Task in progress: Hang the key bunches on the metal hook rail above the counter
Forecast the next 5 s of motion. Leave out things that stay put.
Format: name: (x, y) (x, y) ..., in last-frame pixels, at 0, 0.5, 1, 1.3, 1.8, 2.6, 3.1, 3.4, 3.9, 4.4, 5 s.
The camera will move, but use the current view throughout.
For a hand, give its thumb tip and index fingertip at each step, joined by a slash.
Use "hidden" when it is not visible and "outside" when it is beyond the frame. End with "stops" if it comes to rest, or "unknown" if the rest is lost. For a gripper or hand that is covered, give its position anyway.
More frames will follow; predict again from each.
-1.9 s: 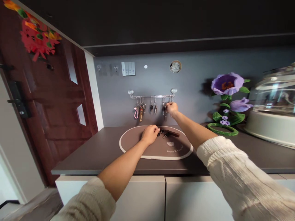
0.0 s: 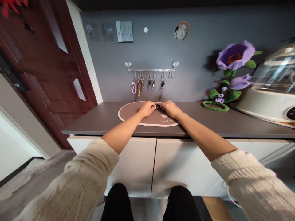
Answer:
dark key bunch with silver keys: (159, 107) (159, 106) (159, 105) (157, 107) (156, 106) (162, 92) (164, 82) stops
left hand: (155, 107)/(156, 108) (157, 108)/(158, 108) (156, 104)/(157, 105) (155, 103)/(156, 104) (155, 101)/(156, 103) (156, 101)/(156, 103) (156, 101)/(156, 104) (156, 101)/(156, 104) (155, 101)/(156, 104) (153, 100)/(154, 103) (152, 104)/(154, 105)
right hand: (162, 108)/(159, 108) (162, 105)/(160, 105) (160, 102)/(160, 105) (159, 102)/(161, 106) (158, 103)/(159, 104) (163, 89)/(164, 90) (165, 78)/(165, 77) (164, 77)/(165, 77) (164, 78)/(164, 78) (164, 80)/(165, 80) (160, 102)/(159, 101)

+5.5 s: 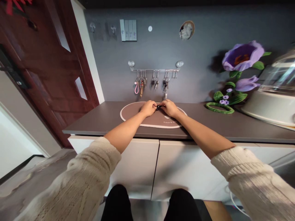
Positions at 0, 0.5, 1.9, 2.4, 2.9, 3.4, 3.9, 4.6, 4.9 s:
key bunch with brown leather strap: (159, 108) (160, 107) (158, 104) (158, 104) (163, 102) (172, 95) (175, 85) (172, 88) (173, 88)
left hand: (155, 108)/(157, 107) (157, 108)/(158, 107) (156, 100)/(156, 101) (157, 99)/(157, 100) (160, 102)/(159, 101) (158, 102)/(158, 105) stops
right hand: (162, 107)/(159, 106) (162, 106)/(160, 106) (161, 101)/(160, 102) (160, 101)/(160, 101) (165, 96)/(165, 98) (174, 85)/(174, 89) (177, 76)/(178, 77) (174, 79)/(173, 81) (176, 81)/(175, 82)

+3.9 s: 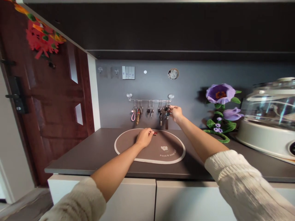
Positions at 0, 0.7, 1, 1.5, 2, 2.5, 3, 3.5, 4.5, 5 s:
left hand: (153, 132)/(154, 134) (152, 131)/(152, 134) (151, 131)/(151, 134) (149, 129)/(149, 131) (145, 129)/(146, 131) (146, 132)/(148, 133) (150, 131)/(150, 132) (149, 130)/(150, 132) (148, 128)/(150, 129) (149, 127)/(150, 128)
right hand: (169, 106)/(169, 107) (167, 108)/(166, 110) (169, 110)/(167, 110) (159, 125)/(157, 124) (153, 134)/(153, 133) (154, 133)/(152, 133) (152, 131)/(150, 131) (152, 130)/(150, 126) (153, 131)/(150, 128) (151, 128)/(152, 129)

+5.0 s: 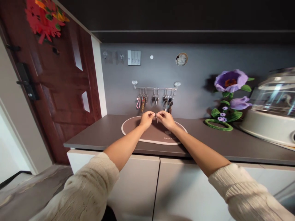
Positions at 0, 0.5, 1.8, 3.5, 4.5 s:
key bunch with pink loop strap: (138, 103) (138, 103) (138, 103) (138, 100) (141, 96)
black key bunch with long silver pendant: (164, 101) (164, 101) (164, 101) (164, 101) (170, 96)
dark key bunch with silver keys: (166, 101) (166, 101) (166, 101) (166, 101) (172, 96)
small reddish key on ring: (157, 118) (163, 115) (175, 100) (174, 102) (175, 97)
left hand: (155, 114)/(155, 115) (157, 117)/(157, 119) (156, 118)/(156, 121) (148, 103)/(135, 97) (146, 98)/(142, 96)
right hand: (157, 114)/(157, 116) (164, 110)/(164, 112) unknown

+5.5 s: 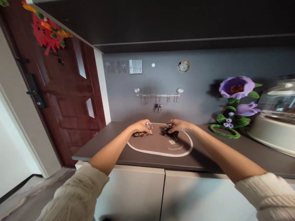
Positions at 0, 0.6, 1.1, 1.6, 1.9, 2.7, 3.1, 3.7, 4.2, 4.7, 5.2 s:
key bunch with pink loop strap: (148, 126) (150, 133) (149, 131) (145, 134) (145, 134) (145, 134) (145, 134) (145, 134) (146, 135) (143, 134) (142, 134)
key bunch with tan patterned strap: (139, 134) (139, 139) (140, 138) (142, 142) stops
small black-headed key bunch: (156, 106) (157, 106) (158, 99) hidden hidden hidden hidden hidden hidden hidden hidden
small black and silver key bunch: (160, 107) (161, 106) (163, 99) hidden hidden hidden hidden hidden hidden hidden hidden
left hand: (152, 132)/(150, 125) (155, 138)/(157, 130) (156, 133)/(156, 127) (146, 118)/(147, 123) (148, 123)/(146, 118) (133, 118)/(132, 132) (137, 118)/(134, 131) (148, 128)/(149, 129) (148, 132)/(149, 133) (146, 126)/(147, 128) (146, 121)/(146, 124)
right hand: (169, 132)/(166, 124) (155, 107)/(161, 105) (161, 98)/(161, 98) (154, 125)/(156, 124) (160, 123)/(162, 126) (175, 120)/(176, 136) (172, 119)/(173, 134) (156, 125)/(156, 122) (156, 129)/(153, 128) (154, 130)/(152, 129) (149, 127)/(148, 128)

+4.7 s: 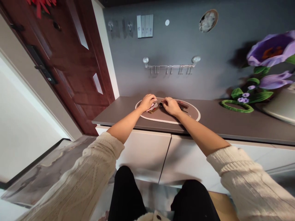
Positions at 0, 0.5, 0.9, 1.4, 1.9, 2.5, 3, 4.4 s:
key bunch with pink loop strap: (153, 106) (152, 106) (155, 105) (159, 97) (156, 84) (151, 80) (151, 82) (150, 83)
left hand: (156, 99)/(156, 101) (156, 95)/(155, 97) (158, 94)/(156, 96) (156, 87)/(156, 90) (145, 89)/(146, 94) (146, 90)/(147, 94) (146, 90)/(147, 93) (156, 105)/(156, 105)
right hand: (164, 103)/(161, 103) (159, 100)/(158, 101) (160, 97)/(160, 99) (162, 89)/(161, 91) (161, 74)/(161, 76) (156, 71)/(155, 72) (156, 74)/(154, 76) (161, 104)/(159, 105)

